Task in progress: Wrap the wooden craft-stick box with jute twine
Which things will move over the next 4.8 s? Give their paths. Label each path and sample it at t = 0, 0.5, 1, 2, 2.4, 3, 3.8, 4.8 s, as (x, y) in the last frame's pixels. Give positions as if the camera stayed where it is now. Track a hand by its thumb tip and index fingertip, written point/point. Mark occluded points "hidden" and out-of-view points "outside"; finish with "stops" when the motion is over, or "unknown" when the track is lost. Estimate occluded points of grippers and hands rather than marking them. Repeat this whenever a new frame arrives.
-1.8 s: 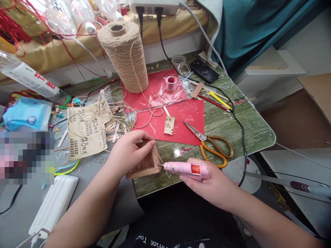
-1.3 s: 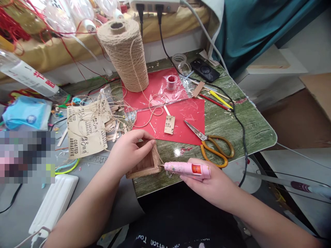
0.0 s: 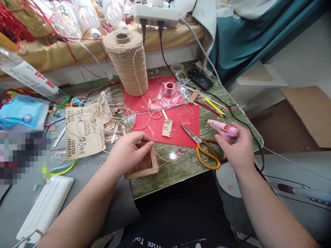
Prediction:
left hand: (152, 144)/(151, 145) (153, 144)/(151, 145) (152, 144)/(150, 146) (152, 143)/(150, 146) (153, 144)/(151, 146) (151, 143)/(150, 146) (155, 149)/(154, 141) (148, 138)/(152, 141)
right hand: (219, 137)/(232, 124) (165, 162)/(156, 153) (161, 167)/(151, 155) (163, 172)/(156, 169) (162, 172)/(155, 169) (163, 174)/(156, 171) (164, 172)/(155, 172) (165, 178)/(156, 172)

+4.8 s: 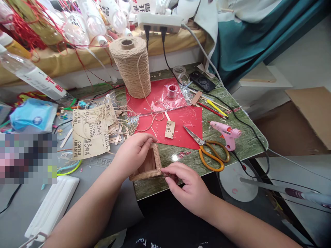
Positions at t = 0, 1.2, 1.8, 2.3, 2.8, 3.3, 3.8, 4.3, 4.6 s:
left hand: (152, 139)/(156, 142) (159, 150)/(156, 145) (159, 150)/(156, 144) (160, 150)/(156, 144) (161, 150)/(156, 144) (154, 139)/(156, 143) (146, 134)/(147, 135) (141, 130)/(145, 137) (146, 136)/(148, 146)
right hand: (169, 179)/(160, 173) (164, 187)/(155, 166) (182, 194)/(178, 199) (190, 187)/(183, 190) (185, 174)/(179, 174) (183, 172)/(180, 176) (184, 172)/(185, 173) (186, 175)/(186, 176) (180, 173)/(185, 174)

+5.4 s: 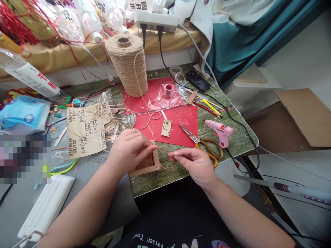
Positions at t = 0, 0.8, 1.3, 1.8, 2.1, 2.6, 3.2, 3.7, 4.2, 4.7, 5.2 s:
twine-wrapped craft-stick box: (145, 161) (146, 165) (145, 164) (143, 164) (144, 164) (141, 163) (143, 166) (144, 164) (140, 163) stops
orange-handled scissors: (201, 145) (201, 145) (201, 145) (201, 145) (201, 145) (201, 145) (201, 145) (199, 144) (199, 145) (201, 153) (207, 175)
left hand: (155, 148)/(151, 149) (157, 162)/(161, 161) (157, 162)/(167, 145) (153, 159)/(146, 159) (151, 155)/(154, 156) (149, 154)/(147, 154) (154, 163)/(161, 162) (153, 158)/(158, 156) (148, 149)/(148, 150) (146, 143)/(143, 145) (151, 150)/(151, 144)
right hand: (175, 157)/(175, 156) (165, 172)/(160, 168) (163, 169)/(159, 169) (164, 171)/(159, 171) (165, 167)/(160, 165) (162, 168)/(155, 160) (164, 173)/(162, 170) (200, 156)/(197, 149) (204, 156)/(200, 145) (208, 164)/(208, 158) (200, 182)/(201, 178)

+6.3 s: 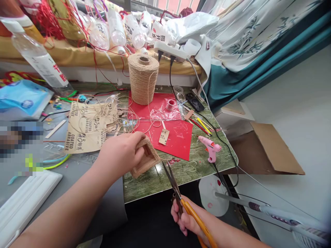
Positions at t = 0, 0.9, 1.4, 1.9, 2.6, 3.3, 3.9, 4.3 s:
twine-wrapped craft-stick box: (144, 158) (148, 164) (152, 159) (156, 160) (152, 156) (148, 161) (145, 165) (143, 164)
orange-handled scissors: (182, 200) (171, 193) (171, 191) (173, 194) (173, 194) (173, 194) (170, 194) (166, 192)
left hand: (139, 147)/(143, 139) (148, 151)/(152, 147) (151, 156)/(147, 155) (150, 157)/(152, 155) (145, 148)/(147, 143) (146, 147)/(145, 145) (140, 151)/(139, 151) (138, 149)/(137, 151)
right hand: (183, 219)/(178, 216) (165, 194)/(165, 203) (160, 190)/(162, 198) (163, 191)/(162, 200) unknown

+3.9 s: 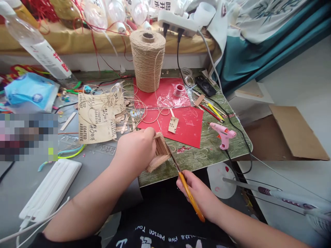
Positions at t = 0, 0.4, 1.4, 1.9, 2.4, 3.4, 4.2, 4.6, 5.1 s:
orange-handled scissors: (183, 180) (180, 177) (180, 177) (198, 148) stops
left hand: (151, 139)/(149, 139) (149, 138)/(147, 139) (149, 138)/(147, 140) (152, 137)/(150, 133) (158, 138)/(160, 131) (157, 139)/(159, 130) (157, 138)/(158, 135) (164, 135)/(161, 131) (152, 115)/(153, 115)
right hand: (172, 180)/(181, 185) (170, 177)/(179, 183) (171, 177)/(180, 183) (196, 156)/(201, 155) (183, 159)/(180, 148) (176, 150)/(179, 151) (173, 145)/(167, 134) (203, 141)/(199, 155) (198, 155)/(190, 155)

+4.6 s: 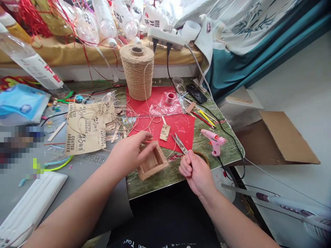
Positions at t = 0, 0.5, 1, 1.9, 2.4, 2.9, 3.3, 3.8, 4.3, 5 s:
twine-wrapped craft-stick box: (152, 161) (150, 160) (150, 160) (150, 160) (150, 160) (151, 161) (152, 162) (152, 165) (167, 151) (168, 154)
left hand: (152, 144)/(150, 140) (139, 125)/(141, 124) (144, 129)/(146, 126) (135, 121)/(136, 133) (151, 137)/(143, 140) (161, 149)/(157, 147) (160, 149)/(156, 147) (158, 151)/(159, 146) (159, 155)/(163, 152) (164, 167)/(168, 139)
right hand: (191, 150)/(188, 164) (186, 165)/(179, 164) (196, 155)/(188, 161) (191, 152)/(192, 143) (168, 157)/(164, 149) (165, 158)/(160, 146) (160, 173)/(161, 151) (162, 163)/(162, 149) (178, 159)/(181, 152) (174, 166)/(175, 141)

